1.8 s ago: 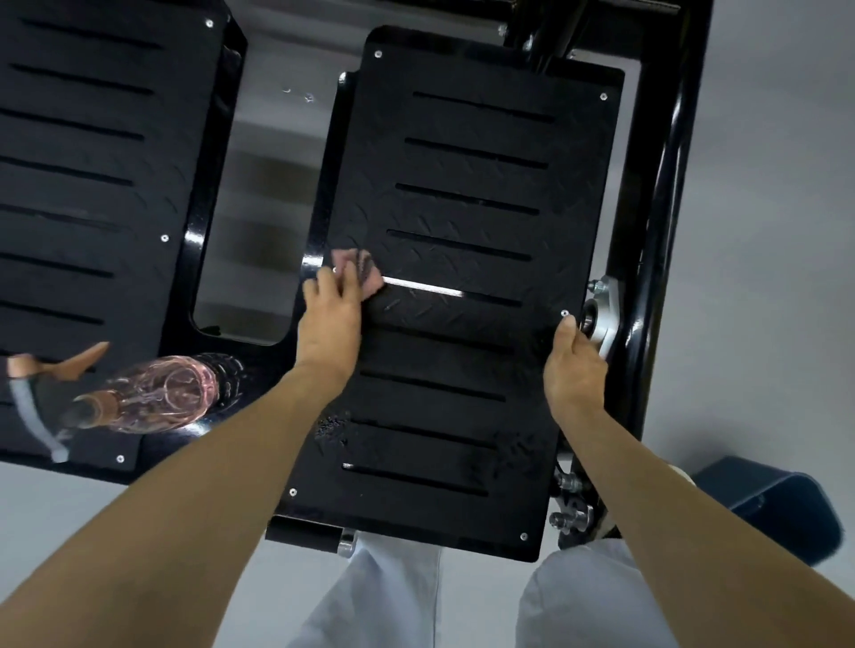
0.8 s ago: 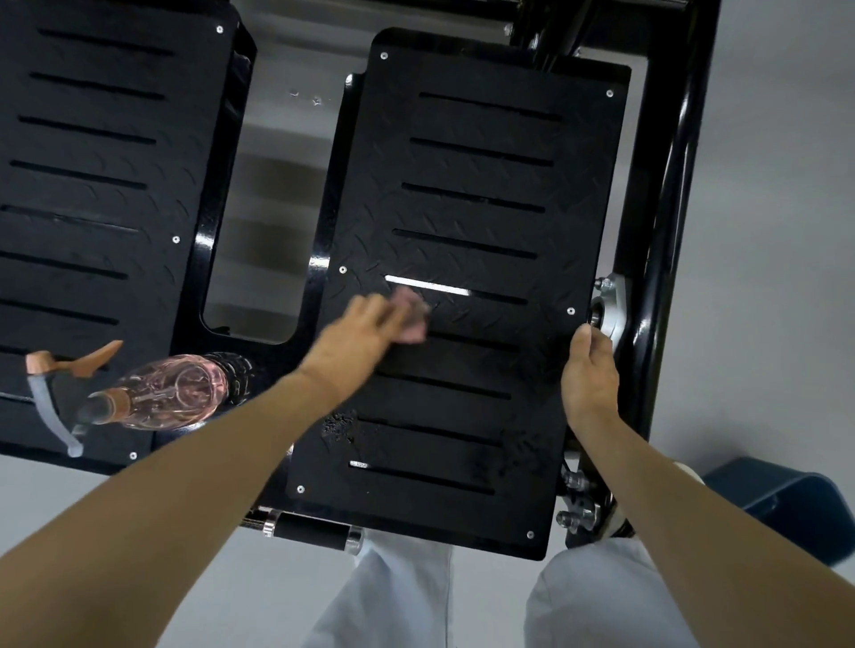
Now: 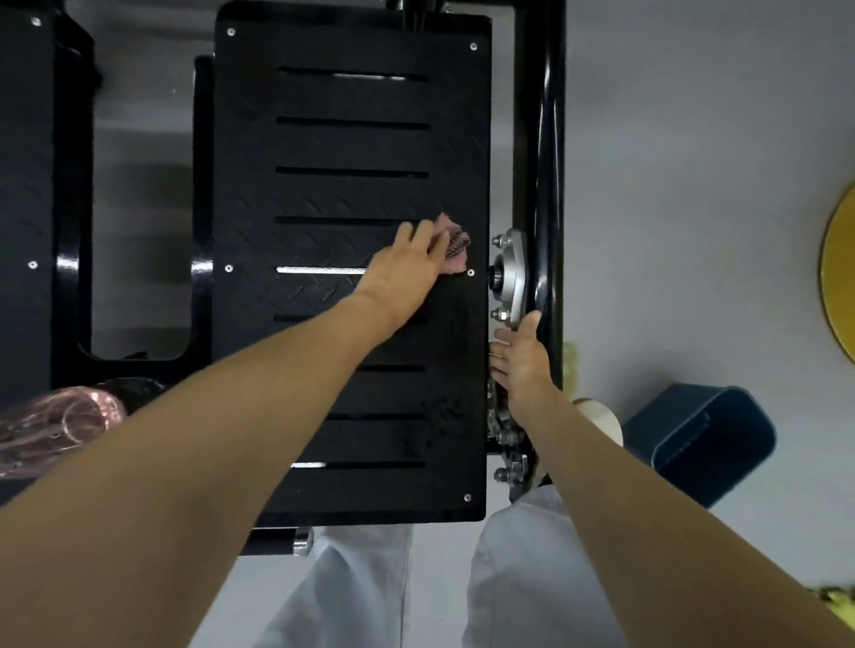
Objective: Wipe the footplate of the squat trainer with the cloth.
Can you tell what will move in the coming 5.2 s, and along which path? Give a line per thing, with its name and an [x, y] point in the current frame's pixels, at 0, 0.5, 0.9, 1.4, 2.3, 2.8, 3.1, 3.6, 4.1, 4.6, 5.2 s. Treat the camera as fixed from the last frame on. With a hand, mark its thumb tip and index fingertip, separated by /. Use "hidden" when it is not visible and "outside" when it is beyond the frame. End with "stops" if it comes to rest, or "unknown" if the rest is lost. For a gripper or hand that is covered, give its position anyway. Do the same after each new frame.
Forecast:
small pink cloth: [450, 246] [465, 259] [460, 403] [445, 362] [237, 318] [264, 364] [285, 378] [284, 365] [380, 347] [445, 299] [389, 384]
left hand: [415, 270]/[446, 221] [421, 281]/[467, 237] [422, 399]/[479, 384] [409, 380]/[446, 328] [214, 375]/[217, 314] [234, 409]/[247, 344] [286, 429]/[268, 367] [299, 412]/[269, 359] [366, 399]/[367, 336] [414, 336]/[432, 280] [369, 426]/[382, 368]
right hand: [532, 310]/[491, 331] [535, 316]/[495, 340] [520, 319]/[494, 343] [450, 402]/[476, 338] [412, 448]/[462, 357] [407, 447]/[461, 361] [442, 423]/[484, 370] [496, 376]/[492, 375] [512, 378]/[486, 395] [513, 380]/[484, 398] [492, 399]/[473, 423]

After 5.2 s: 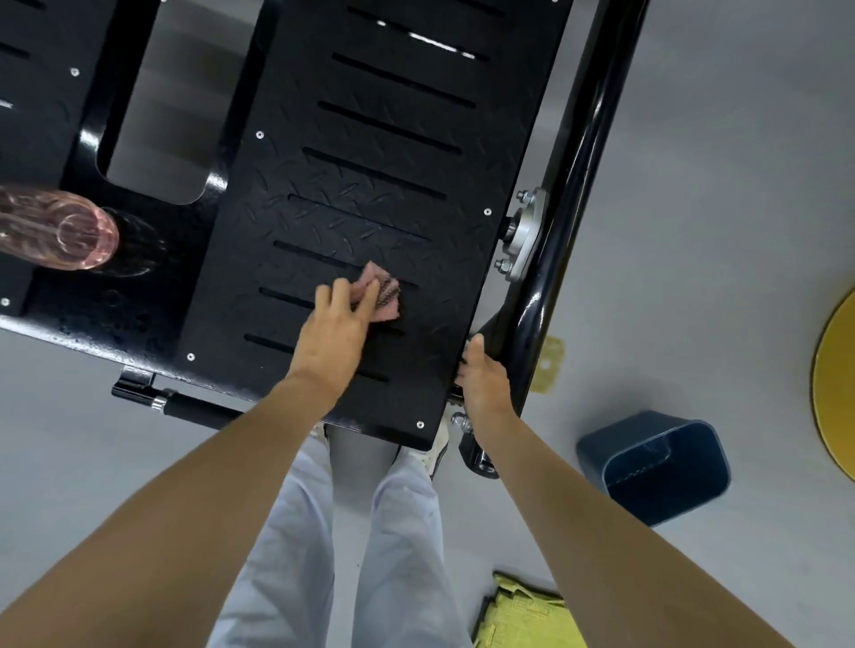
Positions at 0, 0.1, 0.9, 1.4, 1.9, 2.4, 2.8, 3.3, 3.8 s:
small pink cloth: [377, 293] [389, 303] [425, 365] [316, 313] [240, 289] [212, 277] [431, 397] [425, 384] [207, 331]
left hand: [346, 326]/[375, 274] [365, 345]/[385, 286] [389, 391]/[432, 343] [293, 363]/[312, 301] [235, 343]/[228, 276] [214, 330]/[190, 268] [399, 465]/[428, 412] [404, 458]/[419, 383] [198, 386]/[188, 322]
right hand: [471, 332]/[446, 357] [465, 340]/[445, 362] [458, 384]/[455, 356] [442, 384]/[471, 341] [438, 389]/[473, 339] [445, 387]/[479, 344] [453, 387]/[447, 367] [449, 366]/[467, 340] [403, 430]/[435, 388]

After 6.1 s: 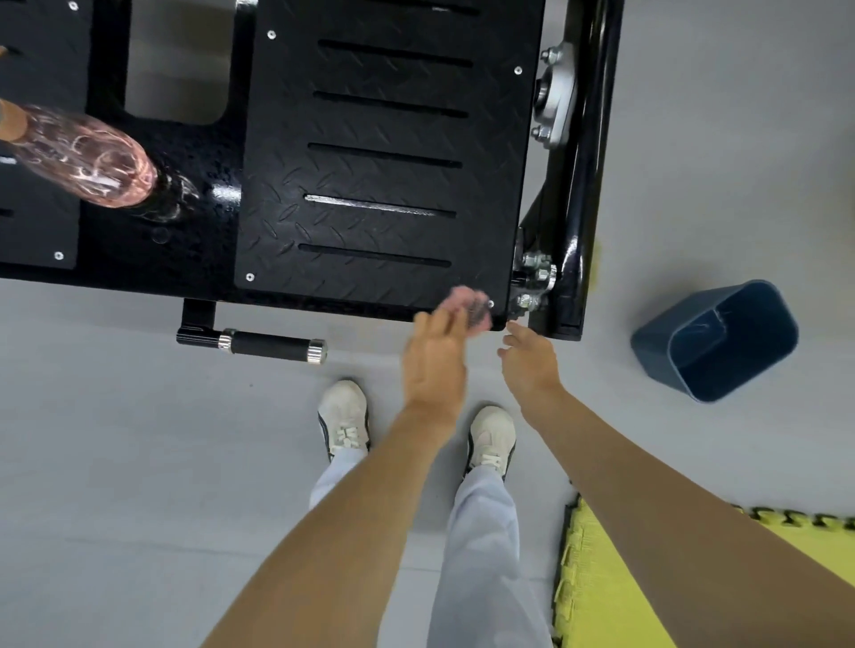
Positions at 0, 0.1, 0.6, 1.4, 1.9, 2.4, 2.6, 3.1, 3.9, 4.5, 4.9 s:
small pink cloth: [468, 310] [512, 315] [348, 306] [234, 164] [249, 141] [257, 109] [261, 37] outside outside outside outside
left hand: [442, 368]/[460, 319] [493, 358]/[503, 316] [290, 365]/[327, 310] [232, 208]/[224, 157] [248, 194]/[233, 128] [240, 164]/[236, 102] [239, 87]/[241, 31] outside outside outside outside
right hand: [506, 359]/[498, 329] [520, 360]/[500, 333] [465, 321]/[468, 276] [350, 270]/[360, 211] [333, 248]/[343, 184] [321, 136]/[353, 73] [333, 98]/[366, 16] outside outside outside outside

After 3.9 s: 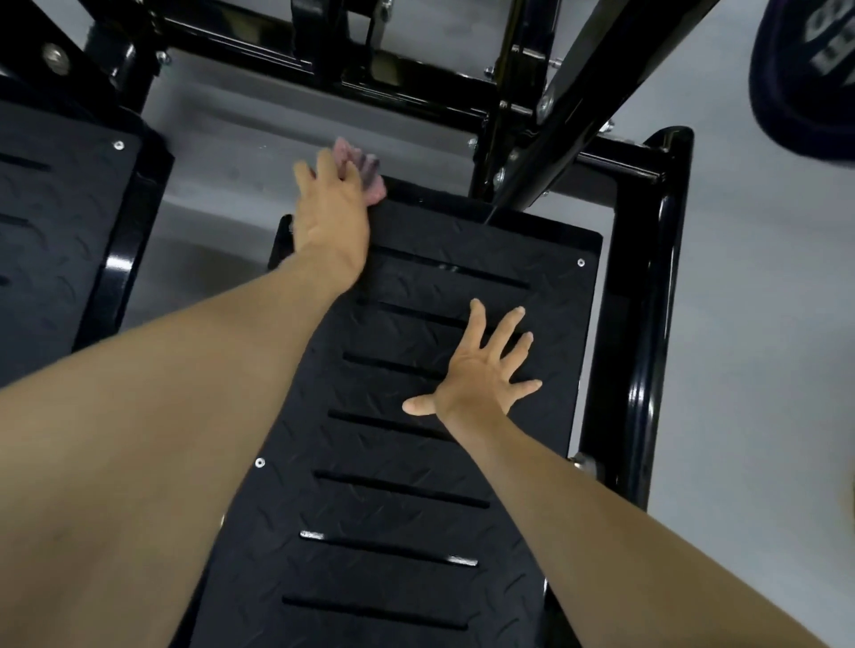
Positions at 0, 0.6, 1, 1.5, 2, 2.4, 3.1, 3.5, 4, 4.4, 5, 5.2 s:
small pink cloth: [358, 172] [351, 174] [611, 248] [597, 355] [598, 331] [571, 511] [554, 622] outside outside outside outside outside
left hand: [335, 212]/[343, 164] [329, 219]/[328, 181] [579, 252]/[612, 219] [587, 361]/[608, 352] [573, 335]/[604, 316] [531, 501]/[571, 502] [519, 618]/[554, 607] outside outside outside outside outside
right hand: [408, 409]/[482, 298] [533, 351]/[581, 322] [585, 371]/[604, 340] [602, 423]/[604, 389] [613, 465]/[602, 418] [605, 537]/[602, 484] outside outside outside outside outside outside

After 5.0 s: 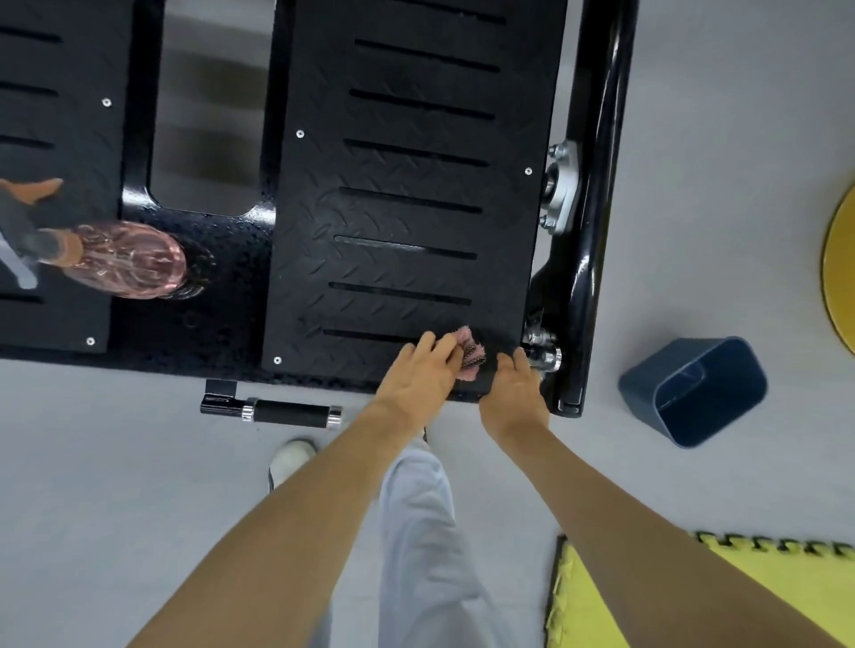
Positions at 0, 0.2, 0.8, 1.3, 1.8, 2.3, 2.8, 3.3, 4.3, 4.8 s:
small pink cloth: [465, 353] [375, 342] [372, 332] [405, 289] [339, 284] [469, 304] [333, 231] [431, 252] [479, 205] [378, 202]
left hand: [435, 366]/[461, 322] [339, 367]/[369, 319] [336, 358]/[358, 306] [388, 323]/[394, 273] [319, 332]/[326, 283] [440, 320]/[460, 285] [294, 288]/[317, 231] [399, 276]/[421, 229] [438, 224]/[471, 185] [348, 233]/[358, 179]
right hand: [498, 394]/[504, 349] [482, 397]/[490, 346] [458, 384]/[469, 337] [478, 347]/[494, 300] [478, 352]/[495, 306] [501, 347]/[507, 303] [487, 321]/[502, 270] [492, 315]/[501, 263] [521, 275]/[517, 239] [500, 279]/[511, 227]

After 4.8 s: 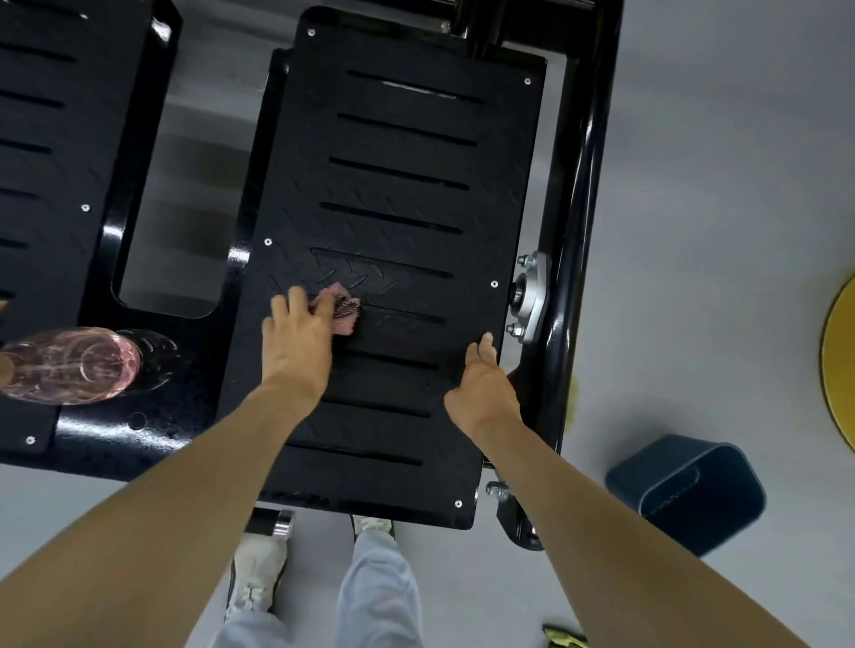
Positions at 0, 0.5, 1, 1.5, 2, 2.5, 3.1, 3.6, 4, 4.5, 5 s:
small pink cloth: [339, 309] [454, 331] [311, 304] [344, 262] [407, 274] [386, 271] [464, 239] [416, 231] [415, 229] [380, 225] [336, 157]
left hand: [306, 340]/[321, 286] [424, 345]/[442, 298] [275, 311]/[310, 273] [310, 277]/[329, 237] [373, 280]/[408, 246] [356, 283]/[376, 241] [430, 252]/[455, 212] [389, 242]/[411, 202] [386, 230]/[413, 197] [351, 240]/[372, 190] [309, 180]/[315, 136]
right hand: [459, 394]/[475, 338] [460, 398]/[475, 336] [466, 382]/[480, 337] [447, 353]/[465, 301] [449, 359]/[465, 301] [452, 363]/[462, 300] [468, 296]/[490, 256] [434, 332]/[483, 253] [429, 321]/[483, 250] [437, 309]/[479, 251] [443, 230]/[475, 184]

